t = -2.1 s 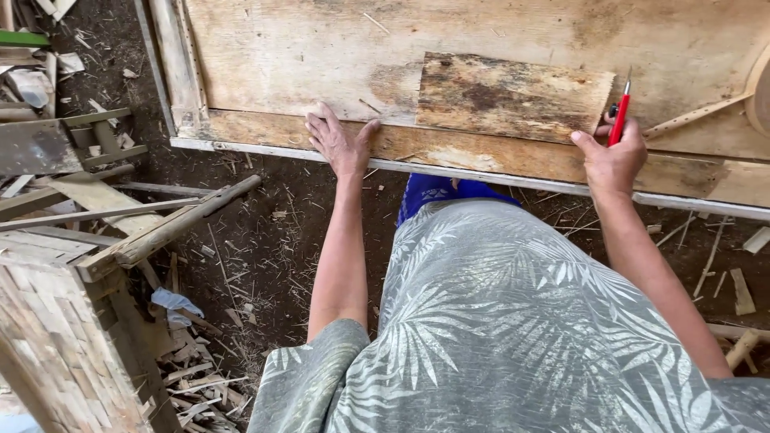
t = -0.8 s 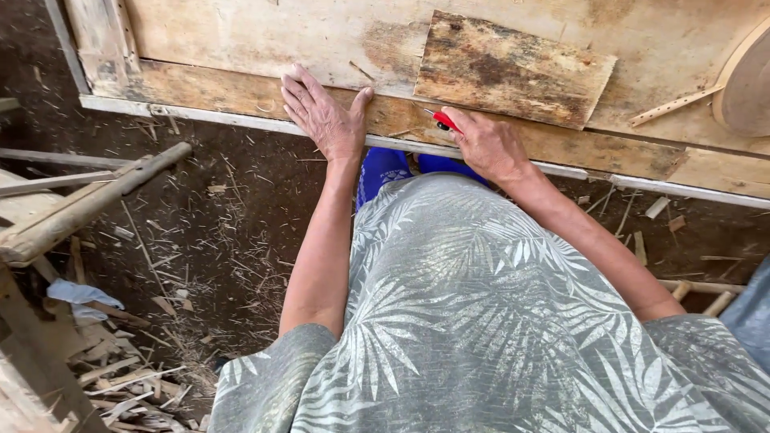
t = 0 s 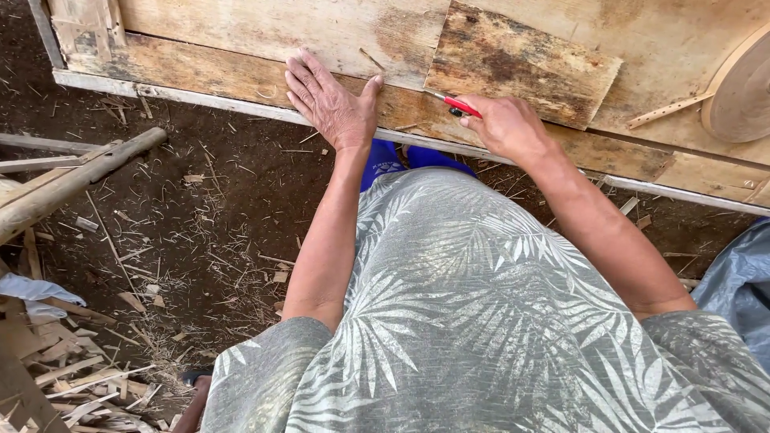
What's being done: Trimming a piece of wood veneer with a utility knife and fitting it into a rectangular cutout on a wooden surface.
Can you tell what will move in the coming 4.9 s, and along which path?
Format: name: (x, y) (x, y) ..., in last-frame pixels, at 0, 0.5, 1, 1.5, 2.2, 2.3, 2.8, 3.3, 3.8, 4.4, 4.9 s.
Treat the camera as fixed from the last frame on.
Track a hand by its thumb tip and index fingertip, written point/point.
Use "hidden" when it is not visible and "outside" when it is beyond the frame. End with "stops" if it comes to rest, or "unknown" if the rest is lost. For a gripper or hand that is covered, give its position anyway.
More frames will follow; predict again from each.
red utility knife: (460, 106) (543, 71) (618, 88) (636, 95) (647, 83) (645, 82) (667, 100) (620, 106) (610, 109) (625, 105) (633, 105)
dark-stained rectangular veneer piece: (522, 65) (518, 64) (516, 81) (519, 82) (514, 79) (515, 79) (505, 75) (492, 70) (481, 71) (502, 76) (515, 77)
left hand: (384, 73)/(301, 55) (377, 81)/(348, 31) (451, 54)/(437, 57) (454, 52)/(443, 51) (436, 13)/(436, 7) (439, 22)/(438, 18) (442, 43)/(432, 34) (438, 34)/(433, 29) (425, 38)/(419, 27) (449, 37)/(442, 28) (538, 71)/(525, 14)
right hand: (467, 127)/(459, 99) (532, 78)/(543, 71) (587, 97)/(613, 93) (592, 99)/(616, 92) (599, 88)/(623, 84) (598, 88)/(623, 84) (623, 104)/(639, 98) (588, 109)/(606, 104) (576, 112)/(596, 108) (587, 110)/(607, 111) (589, 109)/(612, 110)

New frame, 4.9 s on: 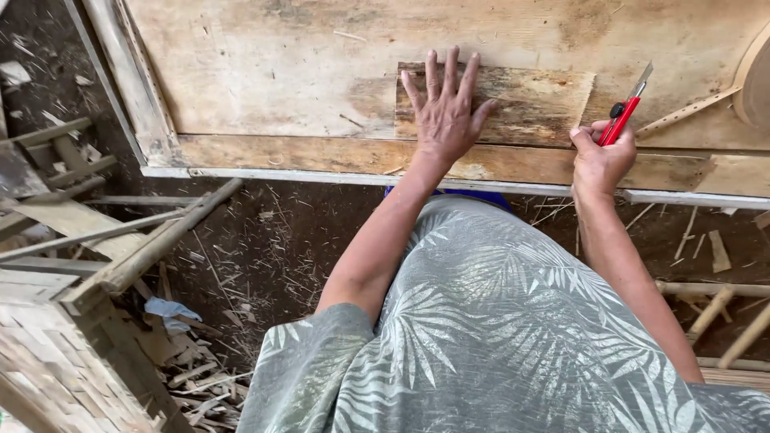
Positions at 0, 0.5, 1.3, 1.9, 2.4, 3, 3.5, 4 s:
red utility knife: (622, 117) (625, 115) (614, 118) (615, 123) (648, 147) (621, 94) (603, 98) (604, 95)
dark-stained rectangular veneer piece: (494, 105) (493, 106) (489, 108) (489, 109) (498, 128) (488, 103) stops
left hand: (498, 104)/(474, 55) (500, 104)/(473, 60) (495, 109)/(473, 64) (433, 97)/(377, 72) (358, 100)/(372, 113) (406, 119)/(385, 87) (406, 120)/(387, 90) (410, 121)/(390, 96)
right hand: (575, 126)/(599, 125) (575, 126)/(599, 124) (573, 129)/(591, 125) (572, 142)/(582, 136) (598, 149)/(606, 141) (584, 110)/(598, 98) (573, 112)/(588, 100) (575, 109)/(588, 99)

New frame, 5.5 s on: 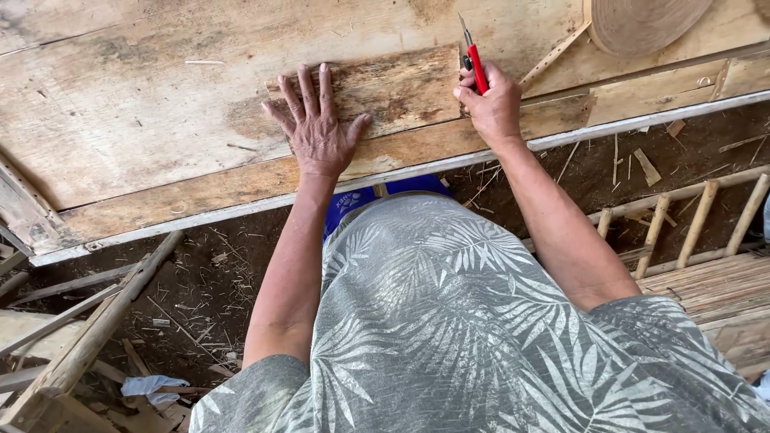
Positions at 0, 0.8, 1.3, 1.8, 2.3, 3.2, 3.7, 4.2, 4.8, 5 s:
red utility knife: (475, 67) (470, 59) (494, 78) (479, 93) (468, 86) (466, 139) (478, 102) (469, 91) (466, 142) (467, 151)
dark-stained rectangular veneer piece: (380, 96) (367, 98) (361, 101) stops
left hand: (372, 115)/(322, 66) (359, 111)/(343, 69) (420, 117)/(417, 63) (425, 110)/(427, 64) (434, 116)/(430, 61) stops
right hand: (455, 85)/(463, 68) (453, 87)/(458, 71) (484, 92)/(494, 70) (481, 108)/(488, 73) (473, 107)/(480, 70) (465, 162)/(478, 130) (479, 115)/(487, 84) (470, 112)/(481, 77) (465, 163)/(478, 132) (468, 170)/(478, 140)

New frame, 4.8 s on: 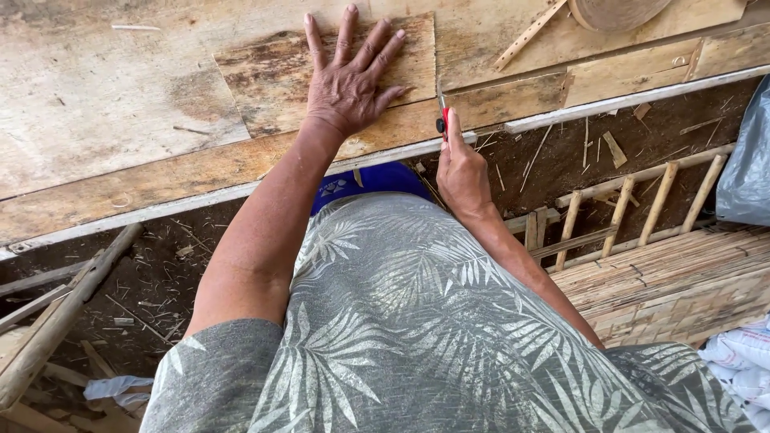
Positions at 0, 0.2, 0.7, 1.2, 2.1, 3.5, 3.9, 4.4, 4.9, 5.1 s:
red utility knife: (444, 121) (445, 132) (465, 121) (451, 37) (260, 33) (344, 21) (365, 19) (382, 13) (340, 14) (344, 17)
left hand: (411, 93)/(405, 31) (412, 91)/(405, 33) (407, 93)/(396, 31) (401, 82)/(373, 32) (378, 49)/(282, 47) (375, 48)/(277, 44) (375, 47)/(279, 38) (376, 46)/(279, 36) (373, 47)/(276, 40) (372, 52)/(279, 44)
right hand: (443, 145)/(456, 111) (446, 152)/(457, 120) (467, 137)/(475, 103) (457, 52)/(450, 12) (290, 29)/(246, 10) (386, 11)/(338, 4) (409, 13)/(358, 5) (420, 3)/outside (379, 8)/outside (386, 8)/(348, 3)

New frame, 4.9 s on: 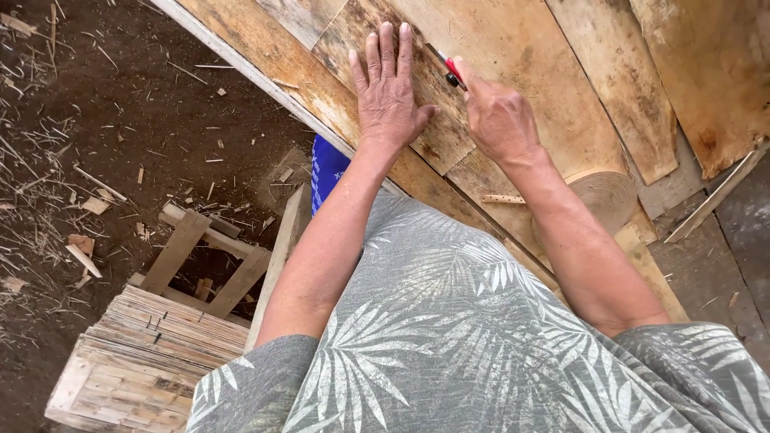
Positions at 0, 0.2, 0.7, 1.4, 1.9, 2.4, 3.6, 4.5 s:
red utility knife: (454, 71) (449, 74) (463, 88) (474, 103) (481, 110) (495, 132) (495, 151) (323, 113)
left hand: (443, 109)/(404, 29) (439, 111)/(402, 34) (443, 113)/(408, 36) (443, 118)/(422, 38) (442, 117)/(422, 38) (440, 114)/(418, 39) (433, 108)/(420, 28) (363, 55)/(426, 67)
right hand: (474, 97)/(464, 61) (473, 101)/(461, 72) (484, 111)/(471, 88) (497, 125)/(483, 91) (499, 131)/(489, 101) (515, 155)/(501, 124) (489, 169)/(507, 135) (321, 123)/(341, 89)

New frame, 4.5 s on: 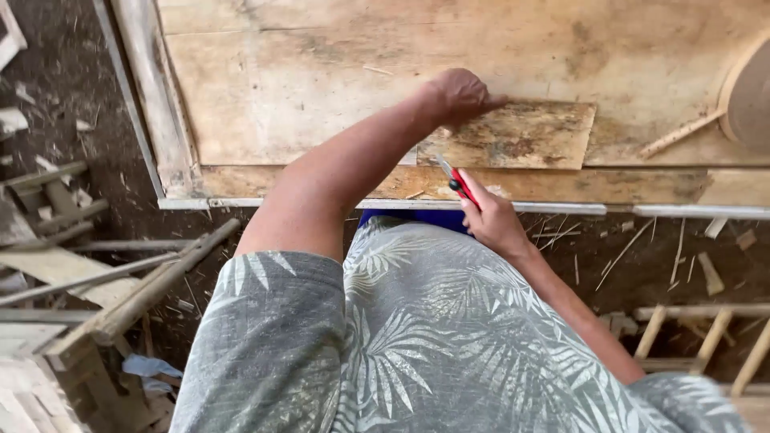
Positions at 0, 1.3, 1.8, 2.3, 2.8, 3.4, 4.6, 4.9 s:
red utility knife: (461, 185) (415, 117) (412, 128) (414, 133) (412, 142) (413, 159) (419, 184) (447, 196)
left hand: (456, 123)/(507, 90) (461, 87)/(507, 89) (472, 84)/(504, 91) (470, 91)/(499, 91) (469, 95)/(509, 91) (454, 126)/(504, 99) (455, 106)/(496, 95) (437, 119)/(458, 100)
right hand: (464, 193)/(462, 161) (415, 141)/(424, 102) (414, 141)/(423, 102) (414, 160)/(425, 123) (412, 168)/(424, 133) (411, 181)/(424, 149) (415, 206)/(428, 177) (440, 205)/(459, 180)

